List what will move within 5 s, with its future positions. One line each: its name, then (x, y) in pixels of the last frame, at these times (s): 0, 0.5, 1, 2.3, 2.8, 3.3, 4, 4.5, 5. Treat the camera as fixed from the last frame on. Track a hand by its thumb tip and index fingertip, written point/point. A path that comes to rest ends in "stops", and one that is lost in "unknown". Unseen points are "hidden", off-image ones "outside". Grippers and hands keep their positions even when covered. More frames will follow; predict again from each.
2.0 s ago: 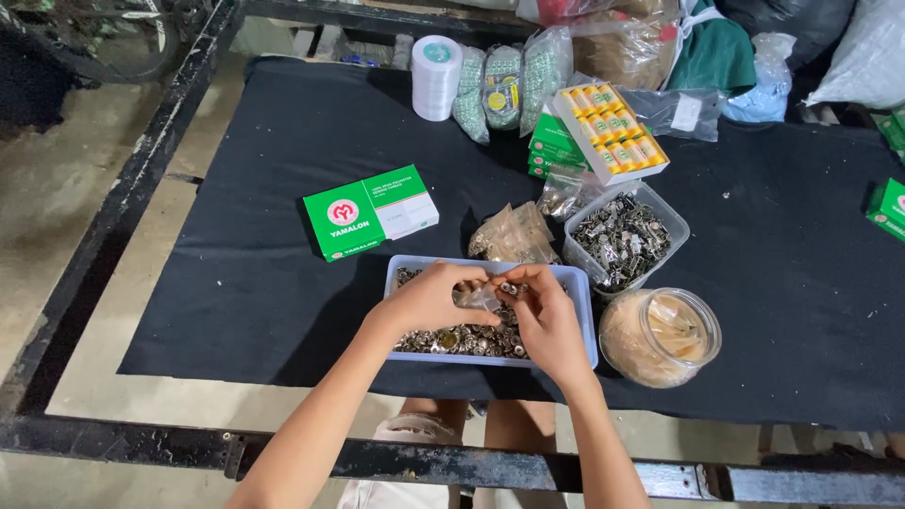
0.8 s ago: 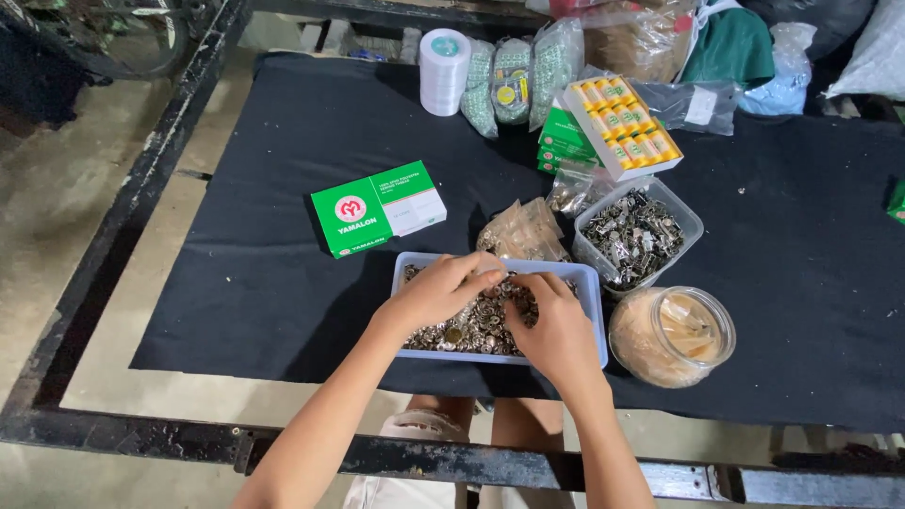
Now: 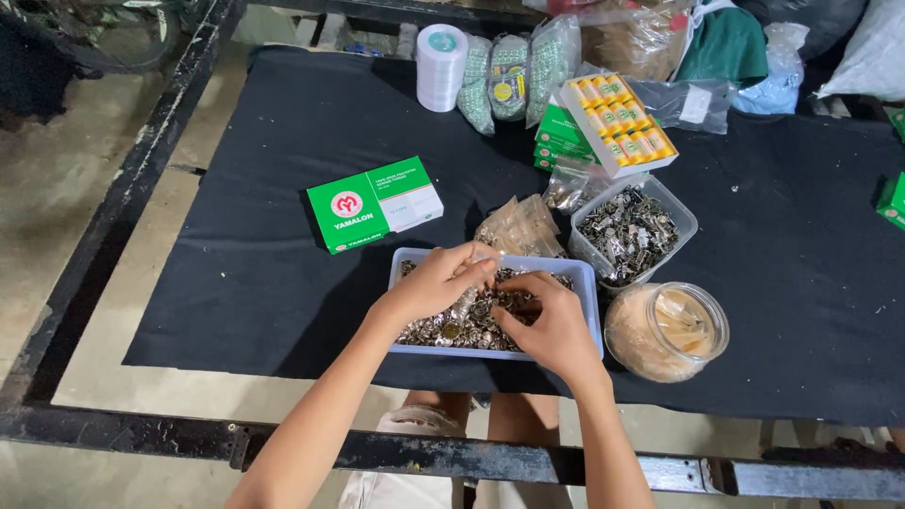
small clear plastic bag: (477, 273) (470, 283) (474, 282) (475, 272) (476, 291) (484, 276) (470, 270) (476, 275) (474, 277)
small metal snap fastener: hidden hidden hidden (507, 276) (492, 291) hidden hidden hidden hidden
left hand: (490, 262)/(503, 263) (488, 265)/(495, 270) (488, 264)/(499, 269) (501, 290)/(509, 262) (502, 321)/(513, 281) (494, 291)/(502, 274) (490, 273)/(475, 302) (495, 283)/(503, 282) (491, 293)/(501, 280)
right hand: (494, 307)/(498, 286) (484, 324)/(487, 302) (494, 303)/(488, 299) (518, 285)/(514, 278) (494, 297)/(493, 291) (520, 282)/(509, 275) (482, 324)/(495, 287) (496, 313)/(496, 292) (508, 301)/(500, 288)

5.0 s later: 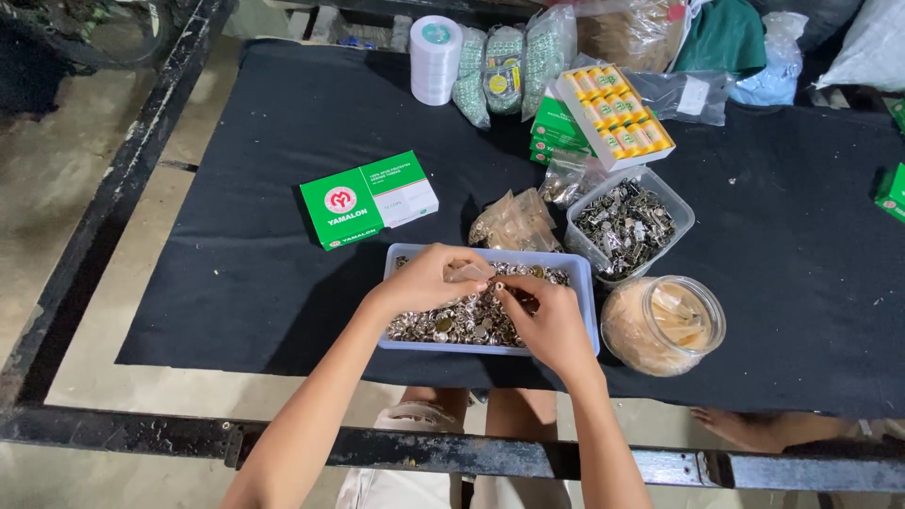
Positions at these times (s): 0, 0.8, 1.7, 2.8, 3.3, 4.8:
small clear plastic bag: (468, 271) (463, 277) (460, 279) (467, 277) (471, 285) (487, 275)
left hand: (485, 288)/(495, 274) (486, 264)/(499, 250) (483, 264)/(499, 253) (495, 269)/(505, 261) (490, 303)/(503, 282) (495, 300)/(499, 270)
right hand: (501, 295)/(494, 283) (485, 310)/(481, 296) (480, 323)/(472, 315) (496, 294)/(495, 287) (500, 287)/(498, 283) (527, 274)/(522, 268)

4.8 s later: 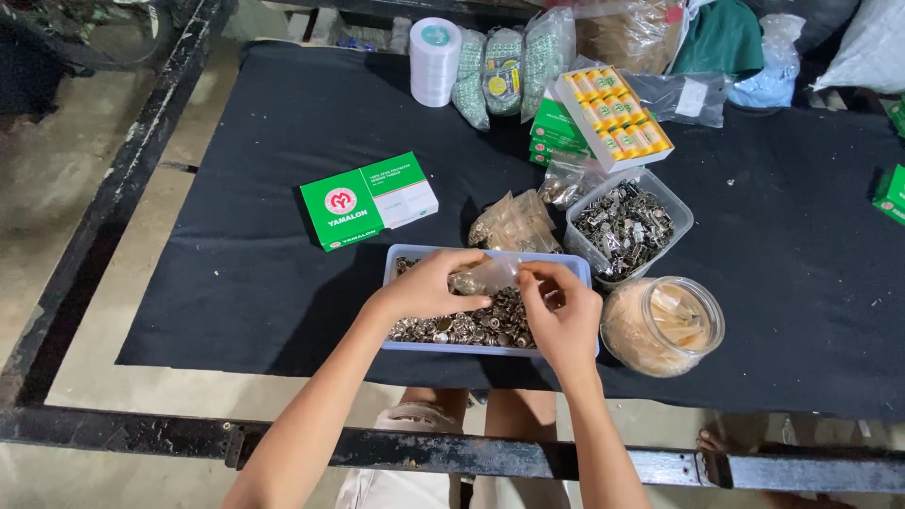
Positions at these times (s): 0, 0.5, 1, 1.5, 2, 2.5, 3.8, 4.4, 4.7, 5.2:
small clear plastic bag: (488, 276) (499, 265) (478, 257) stops
left hand: (496, 301)/(499, 271) (488, 289)/(493, 266) (480, 269)/(473, 249) (467, 271)/(465, 255) (473, 277)/(475, 282) (476, 275)/(462, 288) (480, 284)/(479, 278) (475, 272)/(479, 278) (473, 274)/(477, 281) (482, 274)/(487, 277)
right hand: (527, 274)/(522, 269) (540, 269)/(535, 257) (517, 288)/(507, 274) (500, 292)/(499, 280) (482, 311)/(497, 278) (497, 296)/(502, 275) (497, 301)/(497, 289) (504, 301)/(490, 295) (501, 303)/(486, 297) (495, 294)/(491, 287)

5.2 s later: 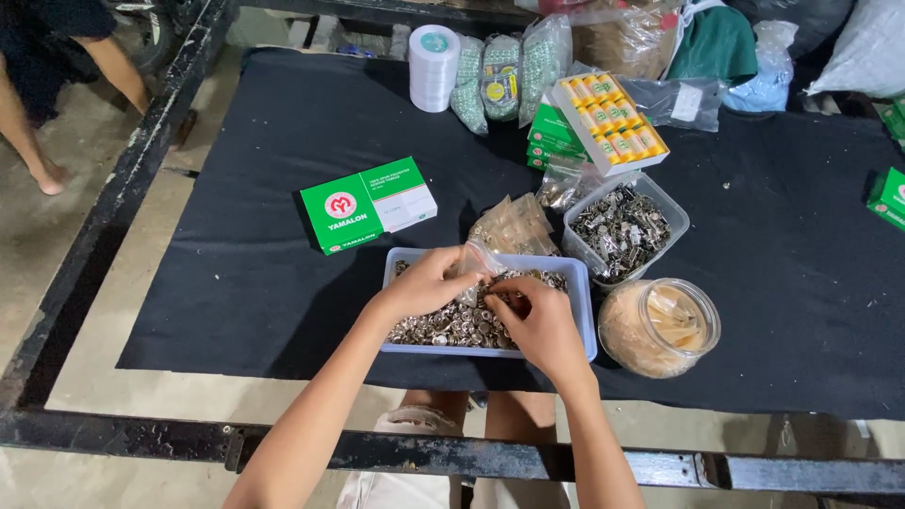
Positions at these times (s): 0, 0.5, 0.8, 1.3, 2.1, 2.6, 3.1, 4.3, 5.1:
small clear plastic bag: (475, 264) (476, 271) (476, 272) (473, 269) (475, 262) (482, 280) (478, 286) (471, 271) (472, 276)
small metal snap fastener: hidden (495, 293) (497, 296) (493, 290) (503, 279) (506, 278) hidden hidden hidden
left hand: (481, 277)/(485, 280) (477, 290)/(474, 290) (487, 297)/(473, 294) (485, 290)/(472, 291) (495, 288)/(490, 251) (493, 305)/(491, 262) (489, 311)/(493, 260) (465, 287)/(480, 263) (483, 288)/(491, 267)
right hand: (493, 296)/(489, 289) (489, 301)/(502, 292) (487, 308)/(499, 295) (492, 302)/(500, 290) (516, 278)/(507, 270) (518, 281)/(502, 261) (504, 288)/(497, 279) stops

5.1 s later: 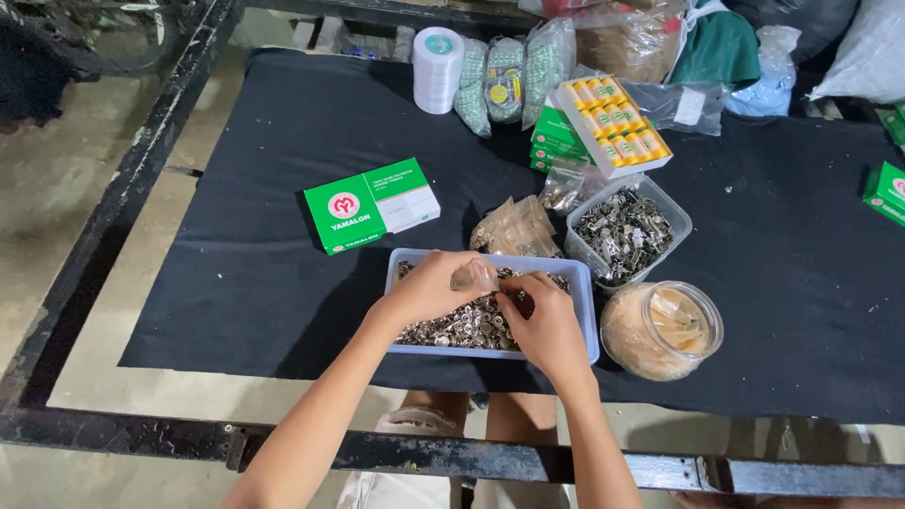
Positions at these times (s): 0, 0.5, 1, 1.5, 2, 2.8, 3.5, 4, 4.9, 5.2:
left hand: (486, 289)/(494, 269) (484, 295)/(492, 273) (477, 272)/(475, 262) (487, 285)/(487, 278) (489, 290)/(490, 283) (488, 286)/(491, 284) (484, 287)/(492, 283) (486, 287)/(495, 279) (483, 293)/(489, 279) (489, 307)/(495, 283)
right hand: (503, 293)/(503, 284) (506, 289)/(510, 278) (515, 290)/(508, 273) (490, 312)/(500, 278) (496, 300)/(504, 280) (521, 283)/(509, 268) (512, 288)/(506, 267) (500, 292)/(492, 265) (492, 299)/(489, 286) (507, 294)/(500, 288)

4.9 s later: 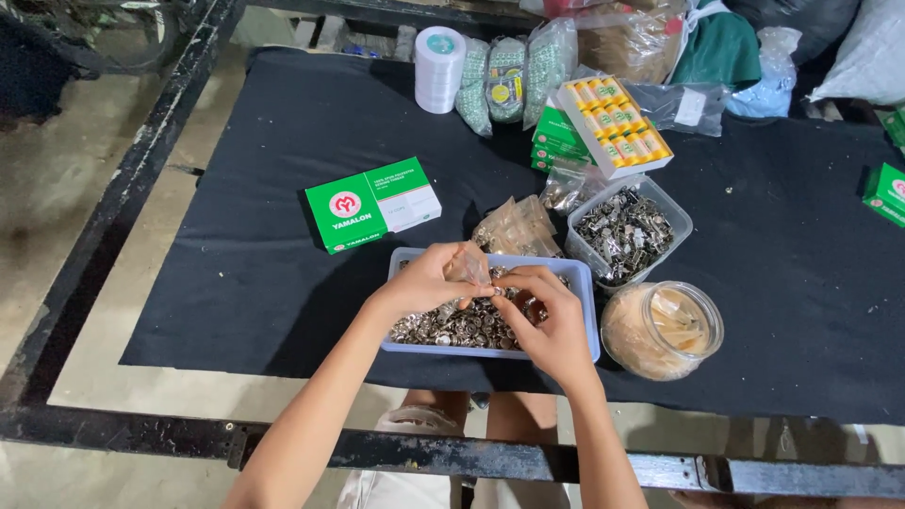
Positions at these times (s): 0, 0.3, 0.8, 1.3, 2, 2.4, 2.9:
small clear plastic bag: (470, 267) (473, 276) (473, 270) (475, 273) (480, 290) (482, 283) (452, 247)
left hand: (485, 292)/(491, 278) (491, 306)/(496, 282) (484, 284)/(498, 278) (489, 290)/(496, 290) (488, 310)/(504, 278) (505, 307)/(503, 273) (470, 244)/(460, 243)
right hand: (494, 298)/(491, 285) (508, 293)/(502, 287) (512, 289)/(504, 273) (502, 294)/(498, 281) (503, 294)/(495, 284) (508, 288)/(500, 283) (499, 310)/(488, 299)

